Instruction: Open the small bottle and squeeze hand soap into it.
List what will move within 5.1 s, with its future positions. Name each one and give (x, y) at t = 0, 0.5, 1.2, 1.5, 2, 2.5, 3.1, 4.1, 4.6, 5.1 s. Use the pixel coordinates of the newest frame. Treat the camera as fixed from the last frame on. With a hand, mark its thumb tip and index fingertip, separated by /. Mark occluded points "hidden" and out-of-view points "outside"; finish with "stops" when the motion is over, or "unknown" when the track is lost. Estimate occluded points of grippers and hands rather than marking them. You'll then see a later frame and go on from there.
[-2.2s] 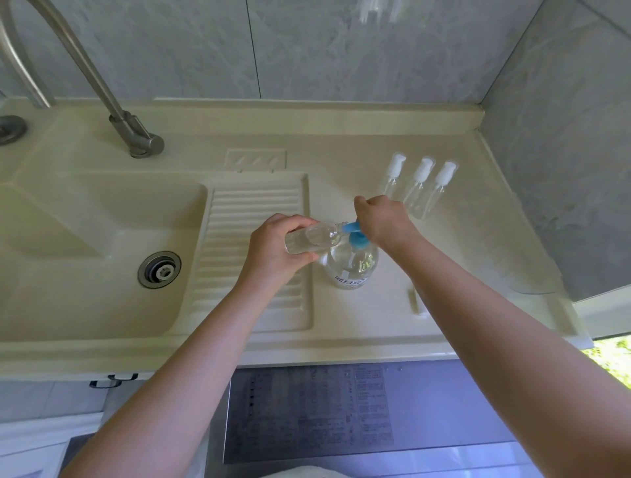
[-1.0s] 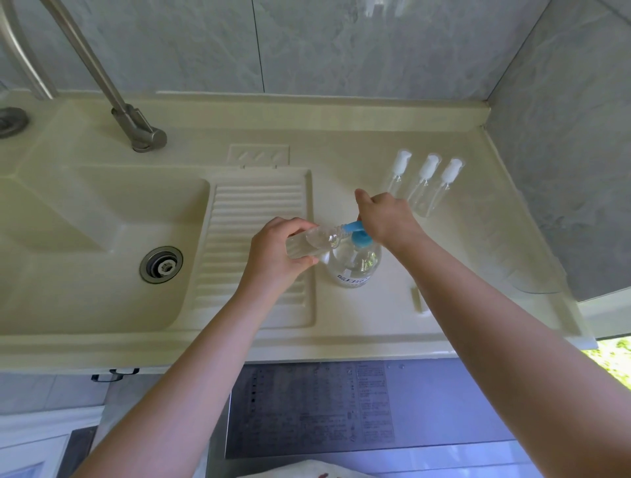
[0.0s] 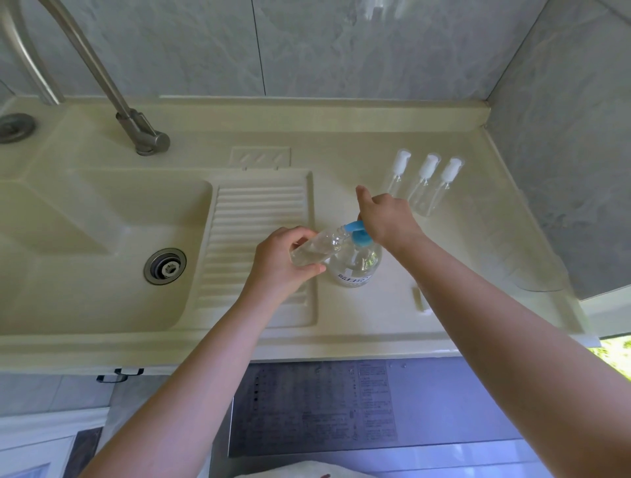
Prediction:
right hand: (362, 198)/(367, 208) (366, 213)/(375, 200) (352, 180)/(357, 222) (355, 186)/(361, 219) (358, 189)/(361, 213) (371, 219)/(374, 207) (370, 218)/(373, 207) (370, 219)/(370, 212) (364, 205)/(365, 216) (359, 189)/(363, 220)

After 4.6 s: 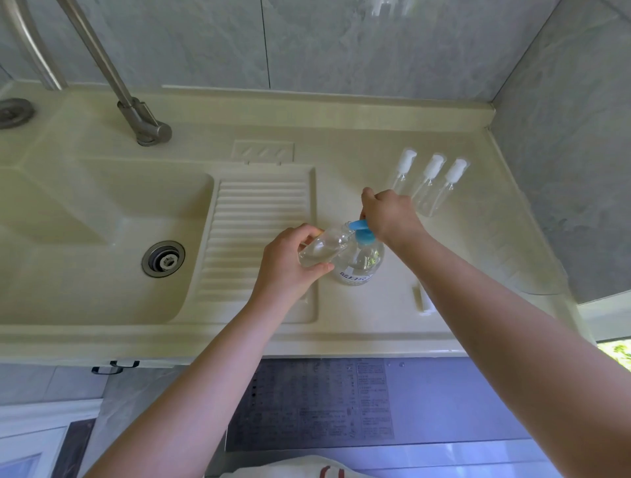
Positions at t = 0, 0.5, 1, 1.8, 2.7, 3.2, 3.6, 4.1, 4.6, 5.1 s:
right hand: (368, 203)/(369, 214) (364, 187)/(366, 219) (368, 176)/(363, 217) (362, 190)/(362, 223) (369, 216)/(373, 208) (365, 194)/(362, 217) (361, 194)/(364, 223) (360, 194)/(366, 228) (363, 192)/(364, 223) (364, 189)/(361, 222)

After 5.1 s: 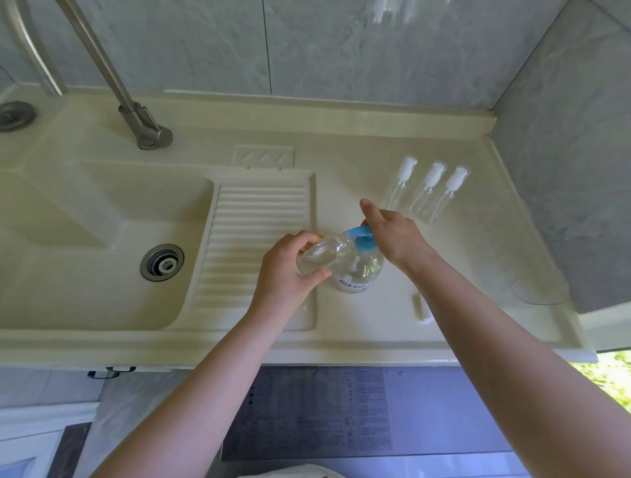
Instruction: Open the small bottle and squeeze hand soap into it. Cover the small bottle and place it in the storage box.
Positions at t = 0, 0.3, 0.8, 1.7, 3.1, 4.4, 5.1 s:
small clear plastic bottle: (321, 254) (322, 255) (323, 254) (323, 254) (318, 292) (330, 316) (333, 306)
white pump cap with dip tube: (424, 309) (424, 309) (424, 309) (424, 309) (424, 309) (531, 246) (536, 217)
left hand: (330, 273)/(323, 248) (332, 271)/(323, 248) (330, 271)/(323, 246) (331, 271)/(322, 247) (335, 315)/(317, 289) (348, 338)/(334, 314) (354, 328)/(335, 307)
right hand: (364, 197)/(361, 229) (362, 202)/(361, 229) (362, 209)/(363, 228) (366, 197)/(365, 226) (420, 311)/(433, 292) (515, 233)/(524, 221) (501, 197)/(499, 207)

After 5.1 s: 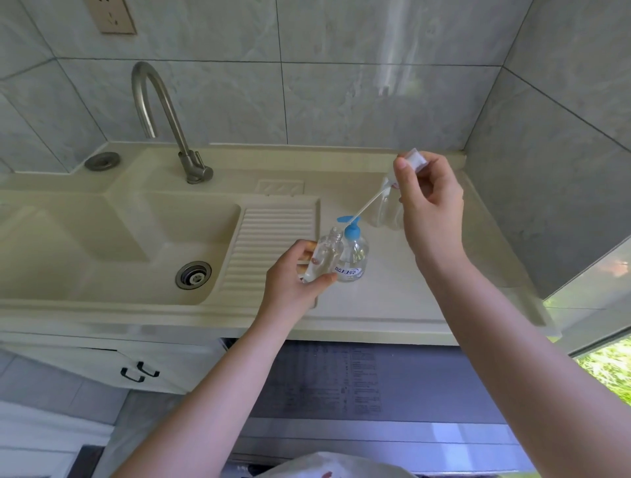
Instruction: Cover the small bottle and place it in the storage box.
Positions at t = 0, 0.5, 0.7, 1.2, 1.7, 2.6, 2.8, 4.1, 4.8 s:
small clear plastic bottle: (321, 256) (323, 251) (321, 251) (323, 249) (325, 252) (328, 255) (325, 254) (426, 231) (476, 210)
white pump cap with dip tube: (412, 163) (352, 200) (340, 211) (341, 208) (337, 212) (341, 223) (335, 215) (447, 195) (497, 184)
left hand: (337, 273)/(323, 256) (339, 269)/(324, 249) (337, 265)/(323, 245) (342, 265)/(326, 241) (342, 266)/(328, 244) (346, 269)/(331, 246) (341, 268)/(327, 247) (439, 244)/(431, 224) (460, 232)/(458, 218)
right hand: (402, 161)/(402, 166) (350, 205)/(349, 175) (346, 218)/(326, 195) (316, 208)/(360, 210) (315, 208)/(346, 204) (315, 211)/(328, 196) (325, 223)/(333, 210) (420, 231)/(429, 224) (478, 203)/(485, 201)

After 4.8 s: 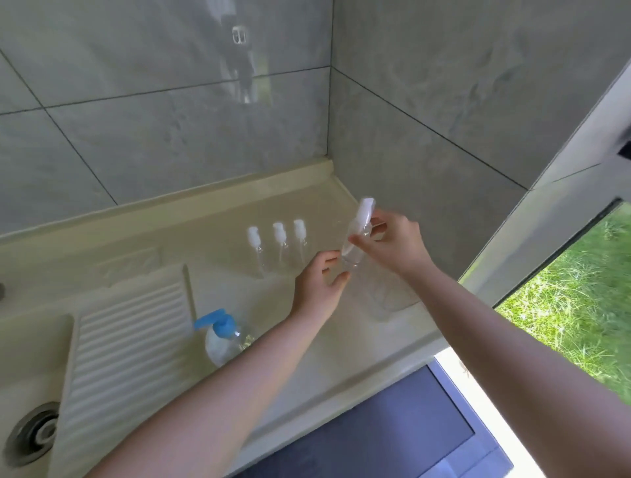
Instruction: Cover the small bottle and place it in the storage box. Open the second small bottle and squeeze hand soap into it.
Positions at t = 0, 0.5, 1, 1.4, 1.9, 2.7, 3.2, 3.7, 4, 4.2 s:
small clear plastic bottle: (354, 244) (347, 221) (340, 227) (341, 229) (345, 231) (343, 233) (341, 231) stops
white pump cap with dip tube: (365, 213) (352, 198) (343, 206) (345, 207) (349, 208) (347, 209) (345, 209) stops
left hand: (347, 271)/(341, 254) (350, 258)/(342, 244) (353, 259)/(340, 246) (351, 259)/(339, 245) (353, 257)/(342, 243) (348, 250)/(335, 236) (294, 220)/(292, 207) (196, 244)/(195, 230) (196, 272)/(198, 259) (200, 283)/(201, 271)
right hand: (354, 237)/(359, 231) (342, 218)/(352, 211) (334, 228)/(345, 219) (335, 230)/(348, 219) (343, 227)/(351, 217) (337, 227)/(352, 201) (306, 201)/(302, 171) (249, 240)/(233, 217) (254, 237)/(232, 222) (251, 241)/(232, 227)

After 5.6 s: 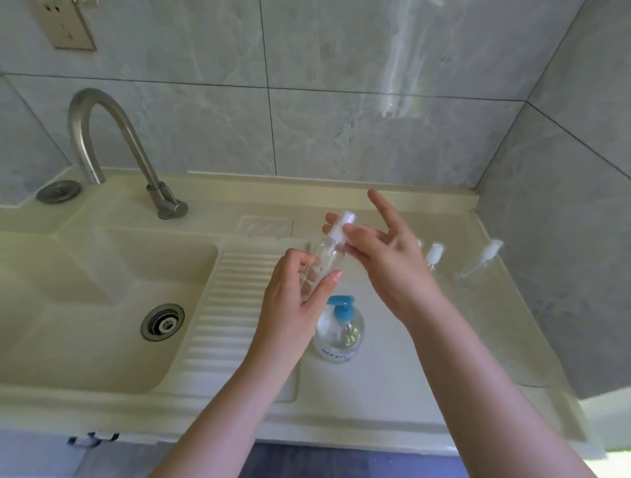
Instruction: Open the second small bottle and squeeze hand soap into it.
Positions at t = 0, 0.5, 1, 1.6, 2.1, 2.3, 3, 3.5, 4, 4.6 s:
small clear plastic bottle: (321, 266) (324, 276) (324, 280) (319, 279) (318, 274) (313, 278) (290, 318) (287, 328) (297, 325) (303, 315)
white pump cap with dip tube: (342, 227) (348, 233) (350, 235) (343, 234) (379, 211) (429, 208) (413, 374) (408, 374) (390, 380) (390, 380)
left hand: (338, 272)/(319, 270) (345, 282)/(327, 280) (344, 287)/(326, 282) (339, 282)/(321, 279) (335, 282)/(321, 276) (329, 289)/(318, 278) (302, 339)/(290, 316) (299, 344)/(288, 326) (307, 339)/(297, 320) (312, 329)/(304, 303)
right hand: (342, 228)/(367, 191) (336, 231)/(366, 193) (328, 231)/(366, 195) (344, 233)/(357, 197) (367, 216)/(380, 190) (417, 209)/(433, 185) (405, 372)/(415, 364) (400, 376)/(411, 366) (346, 273)/(347, 280) (340, 279)/(337, 283)

